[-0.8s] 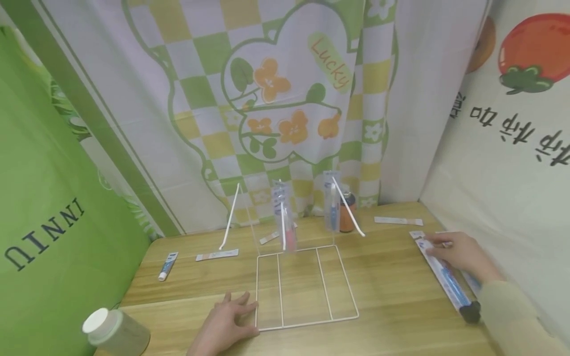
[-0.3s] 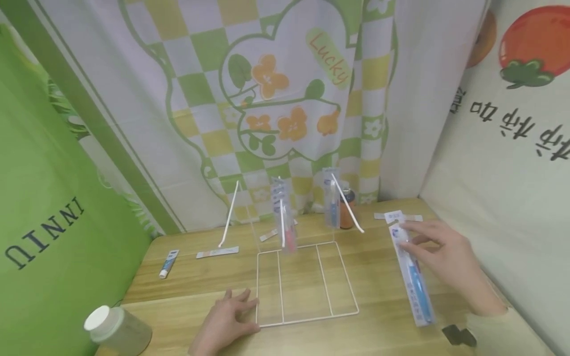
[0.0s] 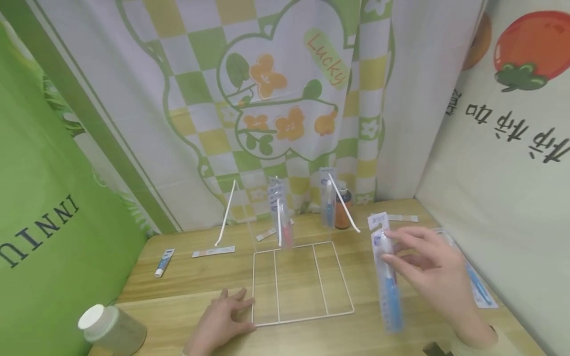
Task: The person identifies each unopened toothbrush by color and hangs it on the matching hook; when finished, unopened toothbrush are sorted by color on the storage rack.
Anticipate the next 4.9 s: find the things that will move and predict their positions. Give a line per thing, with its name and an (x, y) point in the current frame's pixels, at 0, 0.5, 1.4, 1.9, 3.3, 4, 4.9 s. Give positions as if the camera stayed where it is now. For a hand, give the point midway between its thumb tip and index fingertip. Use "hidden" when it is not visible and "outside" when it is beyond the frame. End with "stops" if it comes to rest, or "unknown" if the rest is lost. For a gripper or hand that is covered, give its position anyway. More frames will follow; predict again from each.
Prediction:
packaged blue toothbrush: (387, 274) (363, 272) (341, 227) (334, 212) (329, 206) stops
right hand: (391, 249) (367, 255) (343, 213) (338, 198) (346, 199) (412, 210) (447, 236)

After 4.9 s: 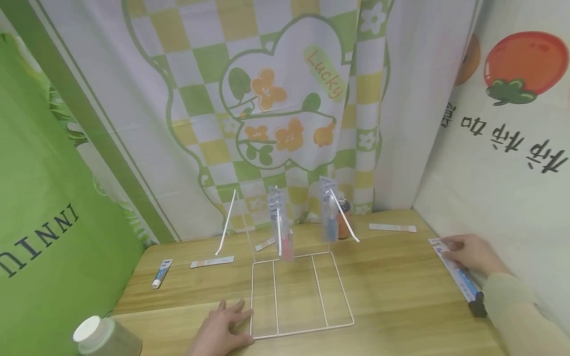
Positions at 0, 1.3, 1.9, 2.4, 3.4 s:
packaged blue toothbrush: (458, 274) (458, 279) (436, 274) (395, 275) (358, 273)
right hand: (445, 245) (443, 247) (427, 236) (395, 242) (360, 252)

